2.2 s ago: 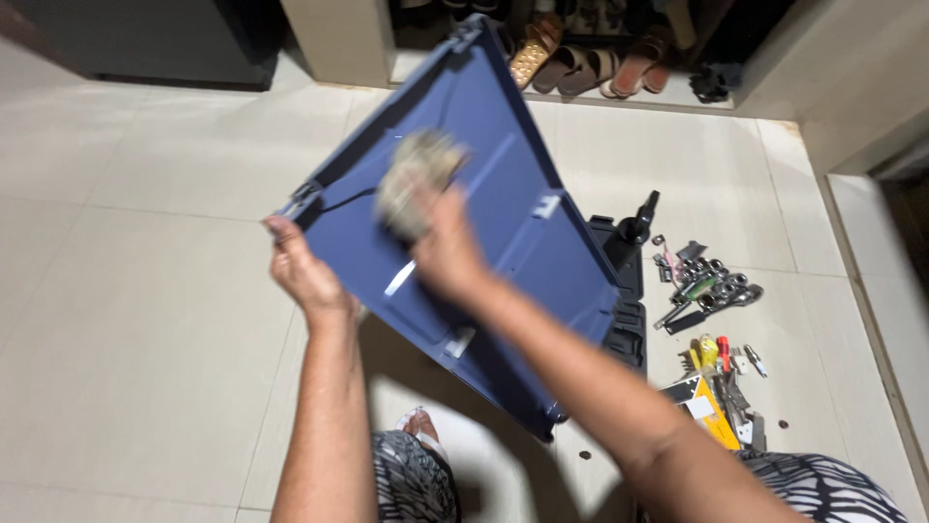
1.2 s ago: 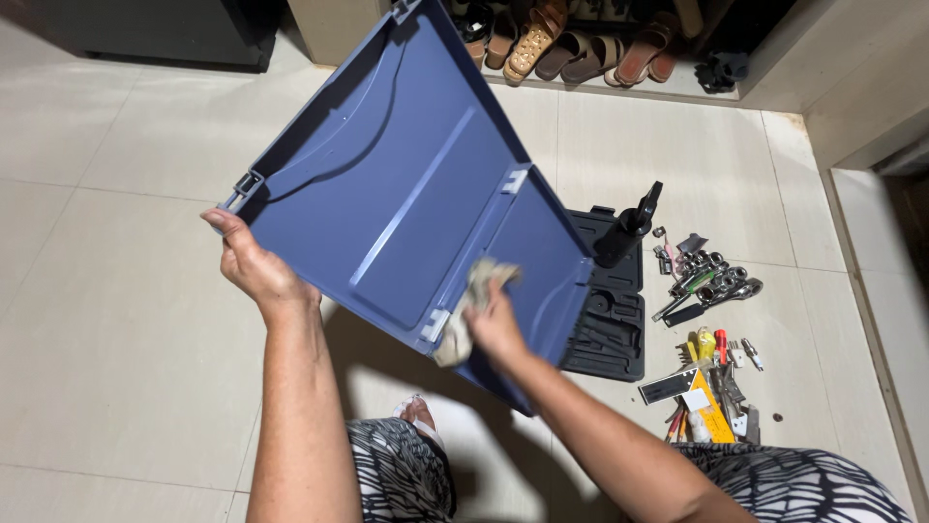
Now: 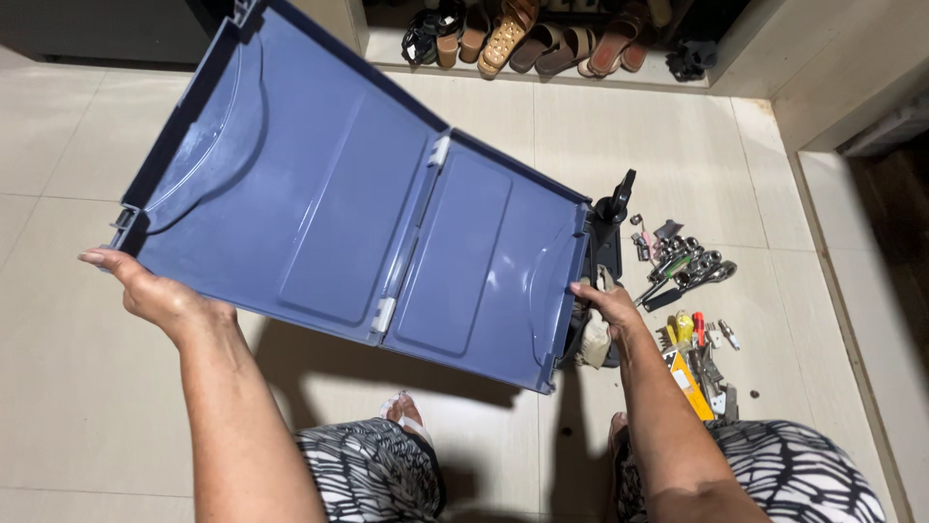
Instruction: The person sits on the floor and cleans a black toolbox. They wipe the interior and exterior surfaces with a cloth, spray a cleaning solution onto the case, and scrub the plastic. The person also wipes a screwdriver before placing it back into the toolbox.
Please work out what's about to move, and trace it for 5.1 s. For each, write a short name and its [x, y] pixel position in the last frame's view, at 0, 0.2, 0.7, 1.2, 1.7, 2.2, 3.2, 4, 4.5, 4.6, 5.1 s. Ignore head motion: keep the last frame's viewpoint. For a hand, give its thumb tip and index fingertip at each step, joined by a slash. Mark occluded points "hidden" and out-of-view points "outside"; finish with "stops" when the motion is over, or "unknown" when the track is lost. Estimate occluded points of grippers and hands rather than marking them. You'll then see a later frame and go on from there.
blue plastic case: [385, 225] [374, 222] [322, 206] [284, 222] [276, 259] [332, 251] [342, 250] [323, 255] stops
black toolbox: [602, 261] [602, 261] [602, 261] [602, 261] [602, 261] [602, 261] [602, 261] [514, 284] [513, 288] [513, 286] [490, 235]
beige cleaning cloth: [597, 327] [593, 292] [536, 289] [618, 249] [563, 306] [551, 342] [626, 269] [669, 287] [668, 303] [662, 304] [627, 323]
black spray bottle: [611, 212] [611, 212] [611, 212] [611, 212] [611, 212] [611, 212] [611, 212] [656, 250] [655, 265] [651, 262] [624, 276]
left hand: [86, 258]/[145, 223] [79, 259]/[126, 257] [116, 300]/[150, 274] [116, 350]/[141, 314] [237, 359]/[249, 355] [355, 366]/[349, 380] [376, 369]/[379, 395] [409, 329]/[394, 329] [421, 317]/[404, 329] [419, 312]/[410, 331] [398, 248]/[375, 251]
right hand: [578, 289]/[584, 282] [595, 264]/[581, 264] [555, 283]/[538, 273] [641, 243]/[641, 234] [575, 293]/[564, 291] [553, 322]/[546, 326] [619, 208]/[646, 230] [676, 239]/[678, 245] [682, 263]/[684, 266] [673, 264]/[675, 267] [638, 279]/[642, 282]

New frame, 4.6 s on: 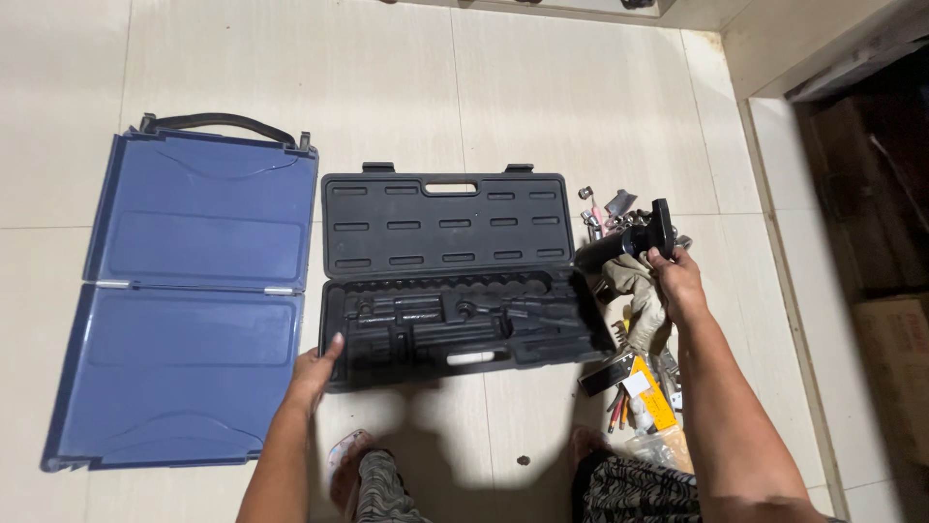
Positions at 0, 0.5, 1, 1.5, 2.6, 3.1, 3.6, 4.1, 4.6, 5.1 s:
black toolbox: [454, 279] [431, 259] [431, 334] [412, 328] [441, 346] [446, 320] [437, 321] [436, 306] [427, 295] [431, 289]
beige cleaning cloth: [636, 298] [595, 318] [586, 342] [453, 337] [421, 396] [448, 347] [438, 335] [370, 362] [365, 417] [361, 465]
black spray bottle: [621, 244] [592, 264] [590, 282] [586, 268] stops
left hand: [339, 338]/[331, 356] [286, 308]/[250, 307] [282, 370]/[232, 378] [265, 368]/[230, 372] [329, 413]/[298, 418] [334, 397]/[302, 400] [323, 389]/[294, 390] [315, 373]/[287, 370] [304, 362]/[277, 358] [305, 347]/[279, 348]
right hand: [650, 249]/[650, 250] [607, 266]/[610, 266] [595, 285]/[599, 302] [475, 347]/[466, 323] [450, 406]/[414, 380] [464, 380]/[452, 353] [451, 375]/[442, 344] [404, 430]/[365, 394] [376, 445]/[353, 399] [367, 479]/[340, 446]

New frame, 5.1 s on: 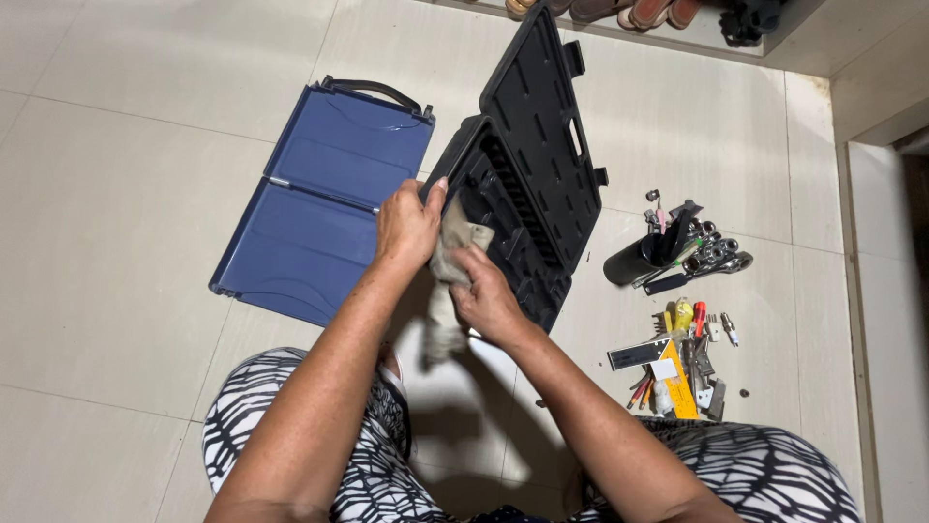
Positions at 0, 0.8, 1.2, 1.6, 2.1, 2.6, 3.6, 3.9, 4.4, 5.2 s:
beige cleaning cloth: [453, 269] [506, 294] [530, 237] [528, 219] [530, 219] [540, 225] [570, 278] [548, 244] [527, 264] [545, 268]
right hand: [453, 282]/[445, 249] [520, 329]/[506, 307] [534, 265]/[530, 239] [525, 248]/[522, 230] [539, 246]/[533, 220] [539, 267]/[541, 226] [567, 299]/[569, 272] [527, 266]/[539, 235] [524, 310]/[517, 267] [539, 303]/[545, 268]

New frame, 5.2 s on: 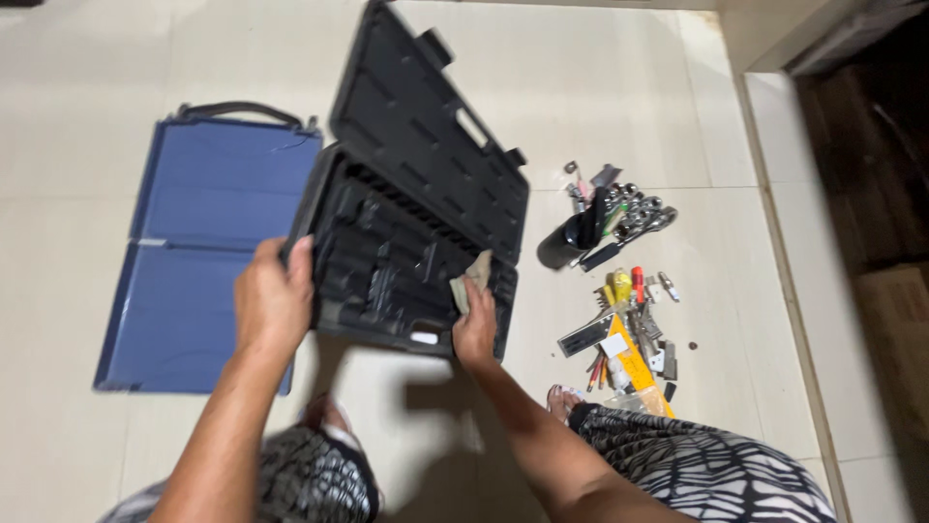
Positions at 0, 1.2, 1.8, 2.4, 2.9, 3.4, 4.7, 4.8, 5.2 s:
black toolbox: [418, 211] [396, 219] [402, 225] [419, 252] [383, 282] [400, 249] [327, 254] [359, 231] [346, 199]
beige cleaning cloth: [470, 282] [423, 197] [353, 106] [575, 69] [532, 152] [477, 215] [532, 211] [537, 235] [511, 336]
left hand: [303, 241]/[288, 247] [311, 270]/[281, 266] [323, 283]/[295, 268] [296, 351]/[260, 291] [400, 291]/[345, 204] [423, 197]/[389, 193] [225, 237]/[186, 192] [228, 233]/[190, 190] [239, 180]/[187, 140]
right hand: [472, 320]/[469, 282] [440, 234]/[421, 206] [357, 155]/[351, 99] [482, 114]/[574, 37] [448, 167]/[537, 133] [459, 197]/[476, 181] [519, 202]/[558, 148] [506, 218]/[510, 161] [466, 335]/[466, 281]

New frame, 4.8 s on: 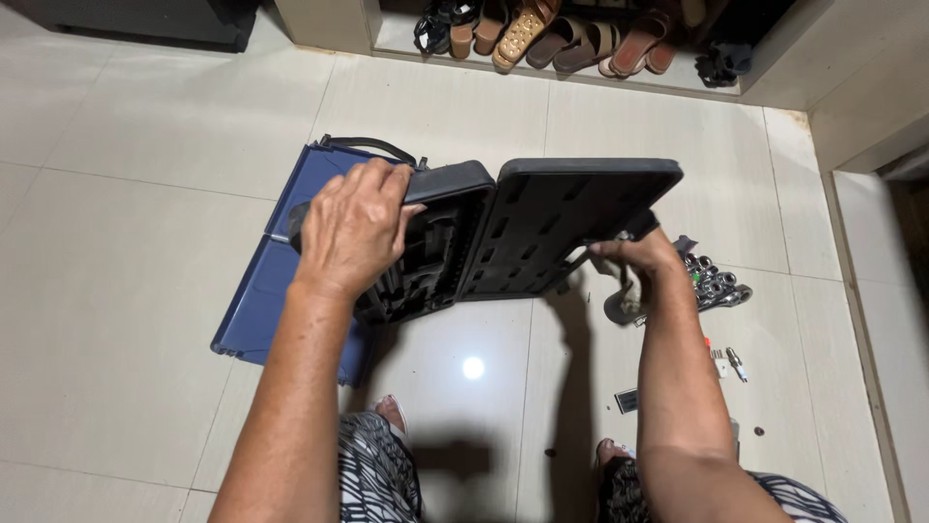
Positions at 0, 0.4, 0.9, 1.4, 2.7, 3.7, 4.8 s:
black toolbox: [479, 232] [480, 203] [483, 232] [496, 232] [483, 250] [471, 242] [474, 256]
beige cleaning cloth: [617, 269] [590, 349] [528, 338] [620, 331] [665, 395] [579, 377] [614, 509]
black spray bottle: [624, 305] [624, 305] [624, 305] [624, 305] [602, 330] [595, 332] [586, 365]
left hand: [411, 204]/[397, 169] [425, 170]/[401, 137] [458, 184]/[426, 167] [464, 196]/[416, 165] [461, 229]/[412, 179] [435, 231]/[398, 168] [440, 232]/[394, 177]
right hand: [592, 249]/[601, 203] [546, 340]/[549, 297] [474, 324]/[495, 297] [619, 309]/[634, 321] [615, 297]/[615, 269] [590, 332]/[613, 327] [544, 339]/[551, 309]

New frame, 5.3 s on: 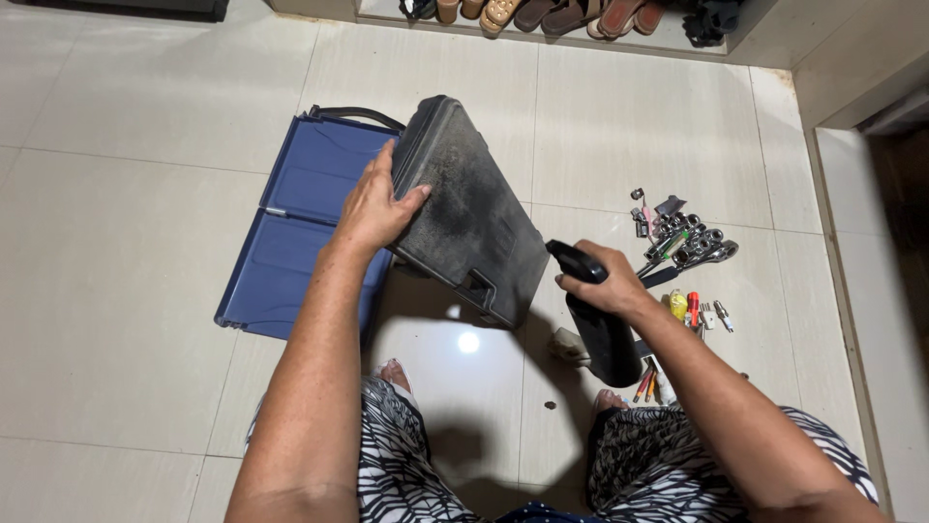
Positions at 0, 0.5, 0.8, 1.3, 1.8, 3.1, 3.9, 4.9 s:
black toolbox: [464, 214] [459, 212] [455, 210] [456, 213] [471, 209] [455, 191] [472, 198] [465, 211]
beige cleaning cloth: [570, 347] [570, 347] [570, 347] [570, 347] [570, 347] [570, 347] [570, 347] [537, 152]
black spray bottle: [598, 317] [606, 330] [542, 306] [594, 352] [557, 264] [498, 268] [609, 264] [624, 248]
left hand: [427, 190]/[383, 139] [418, 184]/[371, 137] [424, 178]/[373, 139] [430, 183]/[371, 137] [460, 197]/[396, 127] [416, 141]/[390, 132] [438, 175]/[391, 134] [439, 183]/[389, 151]
right hand: [561, 281]/[568, 267] [567, 292]/[575, 273] [515, 284]/[517, 267] [550, 311]/[557, 289] [535, 229]/[544, 217] [470, 243]/[477, 225] [603, 258]/[654, 244] [534, 210]/[548, 180]

